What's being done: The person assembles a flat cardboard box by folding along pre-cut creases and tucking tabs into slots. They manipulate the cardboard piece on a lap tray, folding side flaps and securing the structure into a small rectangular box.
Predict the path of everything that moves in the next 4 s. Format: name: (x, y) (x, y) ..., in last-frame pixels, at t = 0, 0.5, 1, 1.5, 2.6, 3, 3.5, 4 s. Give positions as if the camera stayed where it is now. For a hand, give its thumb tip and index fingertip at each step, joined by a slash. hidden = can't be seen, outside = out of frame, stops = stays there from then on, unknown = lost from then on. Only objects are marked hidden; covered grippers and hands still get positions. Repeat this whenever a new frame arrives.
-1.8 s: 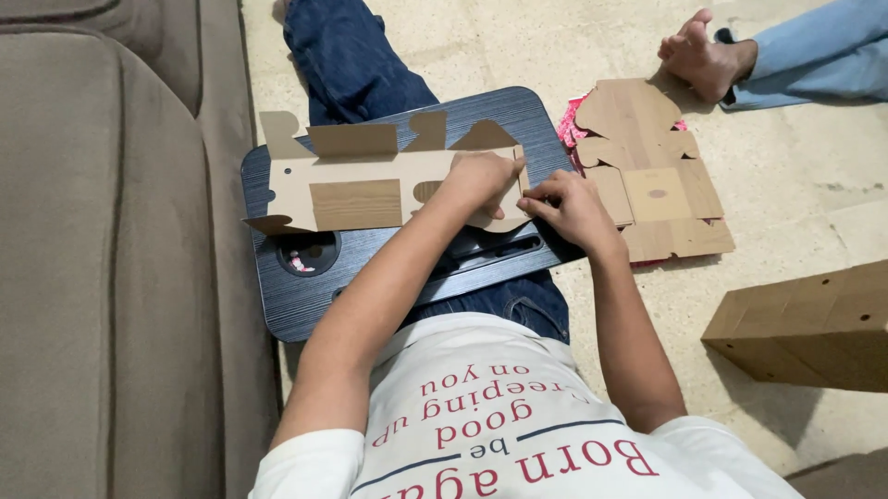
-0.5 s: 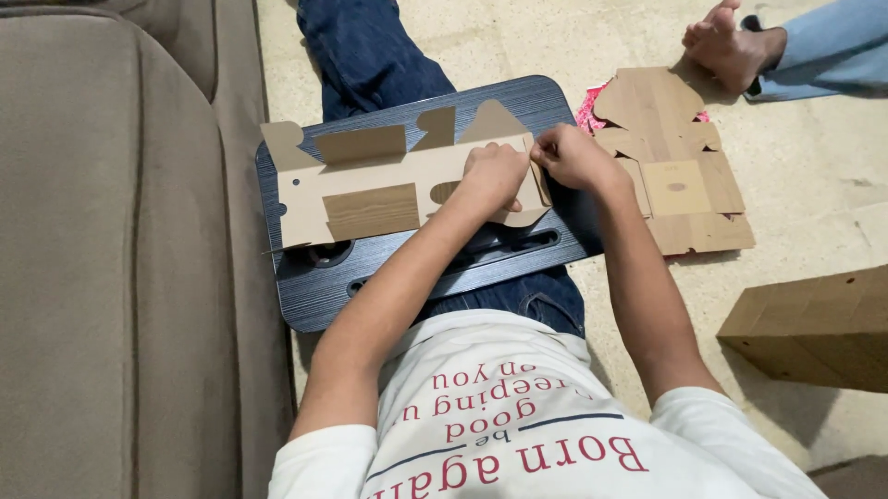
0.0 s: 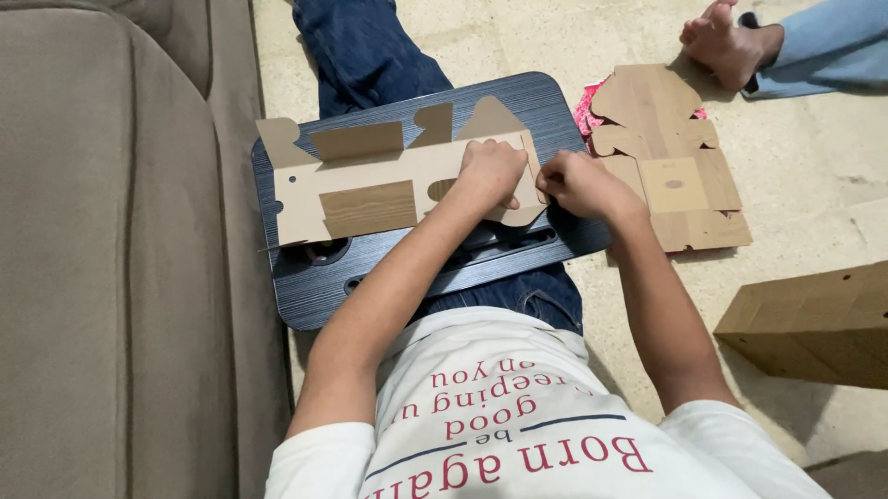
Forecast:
wood-grain cardboard box: (402, 177) (401, 172) (407, 173) (442, 164) (454, 194) (449, 209) stops
left hand: (516, 202)/(509, 170) (524, 157)/(523, 107) (515, 149)/(501, 129) (424, 199)/(422, 189) (433, 216)/(402, 170) (443, 233)/(401, 195) (461, 245)/(420, 205) (481, 255)/(442, 204)
right hand: (542, 188)/(542, 189) (535, 192)/(548, 175) (561, 173)/(567, 157) (607, 128)/(612, 123) (613, 216)/(621, 232) (602, 233)/(594, 227) (505, 272)/(503, 272) (494, 260)/(494, 264)

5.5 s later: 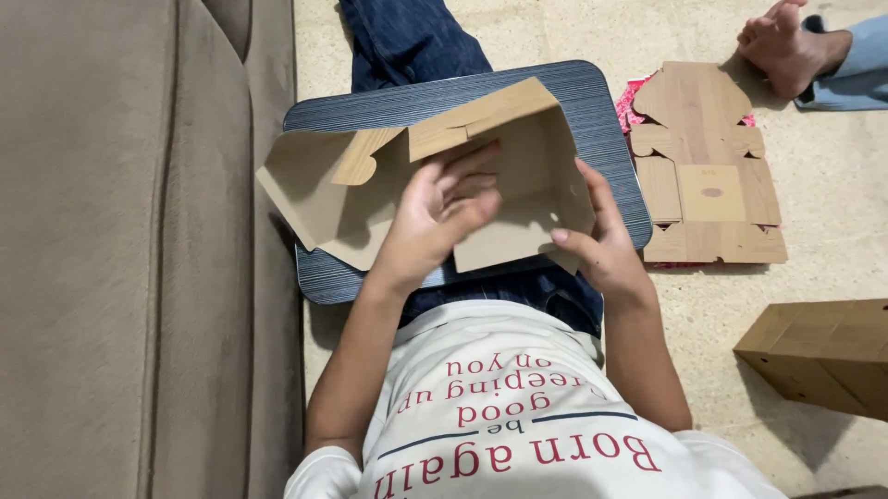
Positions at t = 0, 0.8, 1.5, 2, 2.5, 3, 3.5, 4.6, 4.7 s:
wood-grain cardboard box: (479, 173) (477, 174) (487, 184) (467, 166) (411, 158) (483, 159) (496, 171) (486, 175) (491, 169)
left hand: (500, 213)/(477, 141) (486, 188)/(487, 196) (505, 180)/(511, 180) (502, 204)/(506, 187) (518, 209)/(526, 171) (575, 293)/(550, 266) (477, 246)/(510, 227) (432, 222)/(433, 183) (447, 225)/(449, 195)
right hand: (549, 233)/(573, 162) (546, 225)/(543, 188) (526, 185)/(542, 163) (515, 213)/(509, 208) (516, 205)/(504, 206) (536, 199)/(537, 186) (499, 230)/(514, 214) (607, 225)/(618, 224) (574, 235)/(577, 240)

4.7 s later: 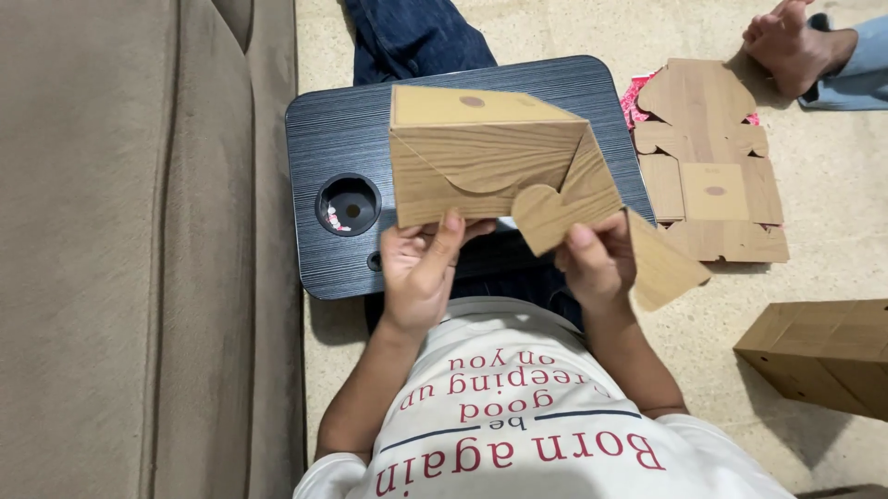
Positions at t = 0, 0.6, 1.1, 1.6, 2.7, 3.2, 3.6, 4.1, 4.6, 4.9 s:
wood-grain cardboard box: (497, 164) (504, 170) (508, 154) (502, 164) (521, 130) (476, 148) (472, 149) (504, 202) (495, 209) (483, 195)
left hand: (452, 220)/(454, 190) (483, 226)/(485, 191) (492, 219)/(497, 193) (483, 211)/(497, 183) (500, 219)/(406, 164) (463, 191)/(413, 152) (457, 205)/(449, 198) (471, 226)/(463, 235) (473, 230)/(470, 234) (473, 220)/(468, 225)
right hand: (578, 232)/(582, 237) (544, 225)/(552, 231) (531, 206)/(549, 200) (527, 210)/(540, 202) (605, 152)/(566, 114) (522, 199)/(513, 179) (512, 199)/(511, 186) (555, 192)/(577, 177) (529, 218)/(533, 203) (523, 210)/(506, 205)

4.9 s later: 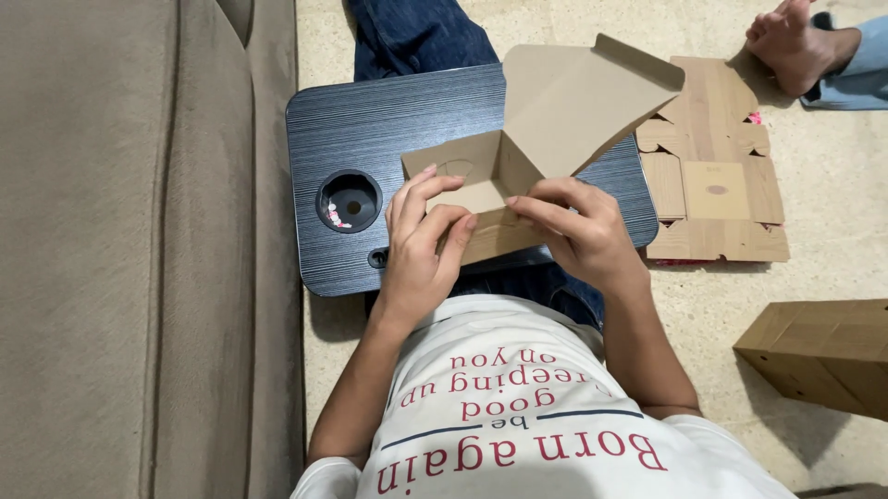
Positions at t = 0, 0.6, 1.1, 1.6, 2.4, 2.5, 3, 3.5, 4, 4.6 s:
wood-grain cardboard box: (486, 191) (471, 161) (482, 161) (480, 160) (476, 164) (477, 161) (484, 178) stops
left hand: (474, 217)/(469, 221) (430, 169)/(420, 148) (428, 154)/(420, 140) (405, 143)/(399, 130) (404, 70)/(406, 51) (415, 105)/(411, 73) (429, 160)/(428, 130) (427, 161)/(427, 134) (426, 162)/(427, 134) (422, 152)/(429, 130)
right hand: (525, 206)/(509, 201) (536, 161)/(519, 167) (528, 146)/(522, 128) (549, 107)/(551, 108) (549, 54)/(528, 24) (557, 89)/(541, 60) (553, 162)/(551, 128) (555, 159)/(551, 130) (552, 166)/(549, 135) (550, 167)/(547, 136)

